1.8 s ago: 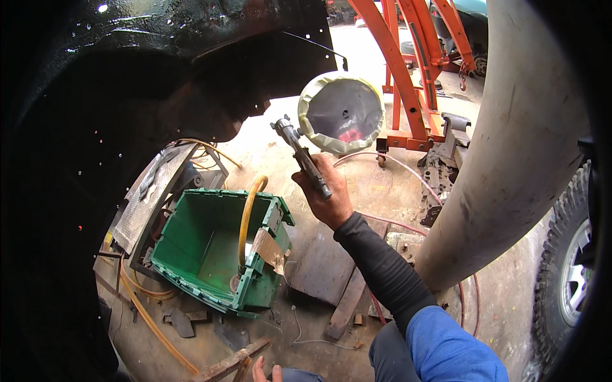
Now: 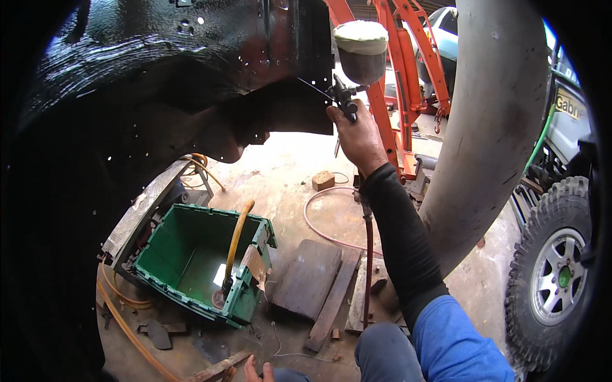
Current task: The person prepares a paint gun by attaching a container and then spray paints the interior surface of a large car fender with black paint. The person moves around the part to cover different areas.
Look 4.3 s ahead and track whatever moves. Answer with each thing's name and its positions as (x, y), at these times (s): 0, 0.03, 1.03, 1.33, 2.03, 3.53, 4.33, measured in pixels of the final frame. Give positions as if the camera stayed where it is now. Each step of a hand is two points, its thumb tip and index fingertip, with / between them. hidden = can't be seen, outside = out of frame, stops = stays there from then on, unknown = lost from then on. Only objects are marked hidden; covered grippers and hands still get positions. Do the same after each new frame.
metal paint spray gun with cup: (348, 91) (349, 90) (365, 113) (323, 158) (308, 160) (359, 188) (265, 289)
red air hose: (369, 263) (368, 262) (360, 282) (352, 323) (388, 254) (349, 315) (322, 358)
left hand: (269, 364)/(254, 356) (268, 363)/(253, 355) (265, 364)/(251, 355) (265, 367)/(252, 358) (258, 370)/(245, 360) (263, 370)/(249, 360) outside
right hand: (331, 107)/(345, 112) (331, 102)/(344, 108) (342, 129)/(355, 137) (319, 182)/(329, 175) (319, 179)/(323, 173) (344, 205)/(354, 204) (272, 296)/(253, 303)

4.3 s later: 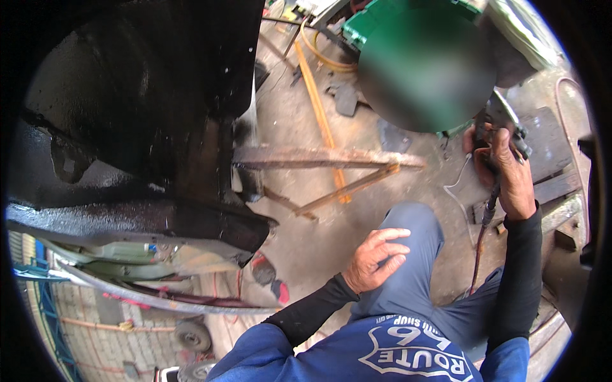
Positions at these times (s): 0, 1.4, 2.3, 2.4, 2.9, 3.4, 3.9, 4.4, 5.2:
metal paint spray gun with cup: (499, 113) (379, 96) (456, 58) (432, 73) (484, 25) (460, 154) (382, 252) (388, 258) (410, 227)
red air hose: (477, 258) (476, 209) (509, 250) (509, 255) (531, 299) (528, 330) (511, 354) (492, 377) (501, 328)
left hand: (400, 256)/(407, 247) (406, 279)/(407, 246) (404, 273)/(411, 243) (407, 272)/(413, 241) (407, 267)/(413, 236) (421, 261)/(426, 229) (434, 262)/(437, 221) (440, 266)/(448, 226) (439, 257)/(442, 222)
right hand: (505, 129)/(472, 117) (412, 85)/(372, 146) (537, 92)/(415, 104) (513, 101)/(409, 123) unknown

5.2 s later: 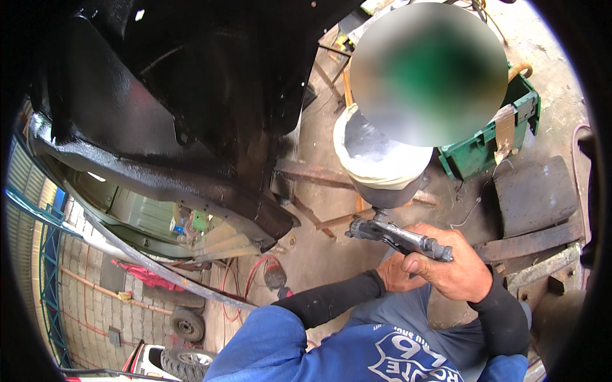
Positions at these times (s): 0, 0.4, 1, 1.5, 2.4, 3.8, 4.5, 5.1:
metal paint spray gun with cup: (390, 227) (411, 149) (390, 176) (477, 86) (498, 99) (419, 28) hidden hidden
red air hose: (445, 304) (452, 297) (471, 305) (480, 287) (473, 346) (501, 278) outside outside
left hand: (428, 278)/(437, 249) (427, 278)/(435, 249) (424, 278)/(433, 247) (423, 275)/(432, 247) (422, 274)/(432, 247) (394, 279)/(403, 249) (408, 277)/(415, 247) (412, 277)/(417, 245)
right hand: (401, 267)/(398, 251) (418, 211)/(406, 183) (400, 229)/(401, 193) (513, 141)/(446, 118) (550, 286)/(447, 137) (537, 70)/(393, 87) unknown

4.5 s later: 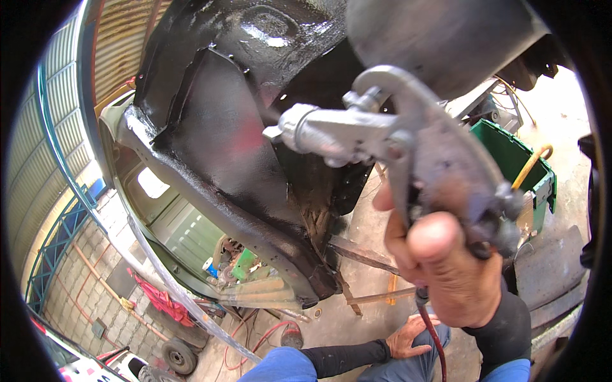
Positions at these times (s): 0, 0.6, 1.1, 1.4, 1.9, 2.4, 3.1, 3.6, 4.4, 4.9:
metal paint spray gun with cup: (411, 134) (393, 123) (281, 167) (268, 182) (336, 66) outside (499, 114) (251, 95) (75, 88) (105, 148)
red air hose: (437, 344) (396, 361) (362, 357) (373, 347) (352, 355) (345, 371) (404, 368) (266, 343) (193, 330) (96, 329)
left hand: (426, 348)/(436, 322) (429, 349)/(438, 321) (432, 349)/(438, 321) (433, 349)/(440, 322) (439, 341)/(447, 314) (464, 326)/(470, 302) (468, 321)/(474, 298) (495, 317)/(501, 296) (502, 316)/(507, 293) (508, 310)/(513, 287)
right hand: (436, 236)/(377, 190) (385, 252)/(349, 182) (262, 250)/(289, 209) (248, 252)/(265, 221) (305, 211)/(337, 153) (290, 17)/(410, 114) (453, 261)/(474, 153) (276, 228)/(274, 151) (63, 198)/(109, 27) (88, 206)/(112, 159)

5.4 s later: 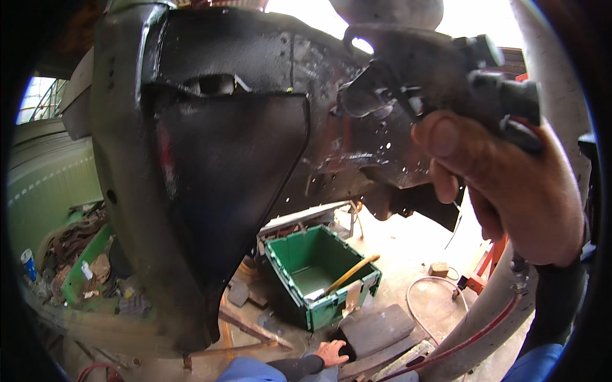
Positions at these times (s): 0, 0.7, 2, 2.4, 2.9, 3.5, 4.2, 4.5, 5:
metal paint spray gun with cup: (416, 67) (374, 189) (374, 222) (402, 197) (422, 266) (395, 256) (336, 271) (335, 276) (413, 252)
red air hose: (469, 342) (448, 349) (367, 354) (370, 337) (347, 353) (341, 346) (329, 350) (336, 350) (352, 350)
left hand: (347, 357)/(344, 342) (346, 359)/(344, 343) (346, 361)/(344, 345) (345, 359)/(343, 343) (337, 362)/(337, 346) (328, 359)/(332, 345) (323, 361)/(327, 352) stops
right hand: (416, 119)/(438, 161) (387, 288)/(383, 224) (351, 306)/(355, 266) (385, 263)/(373, 236) (407, 280)/(396, 286) (385, 269)/(376, 279) (328, 290)/(329, 292) (329, 291)/(332, 292) (402, 251)/(395, 258)

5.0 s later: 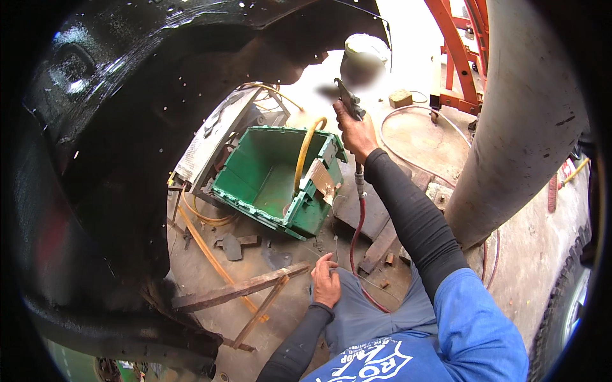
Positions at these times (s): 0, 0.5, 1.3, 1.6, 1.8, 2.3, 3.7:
metal paint spray gun with cup: (350, 95) (330, 87) (364, 69) (333, 99) (349, 75) (344, 64) (379, 53)
red air hose: (354, 253) (356, 242) (365, 225) (373, 229) (367, 218) stops
right hand: (333, 103)/(332, 115) (319, 104)/(319, 114) (347, 80)/(348, 98) (329, 114)/(326, 119) (337, 88)/(333, 96) (333, 75)/(340, 86) (359, 70)/(368, 80)

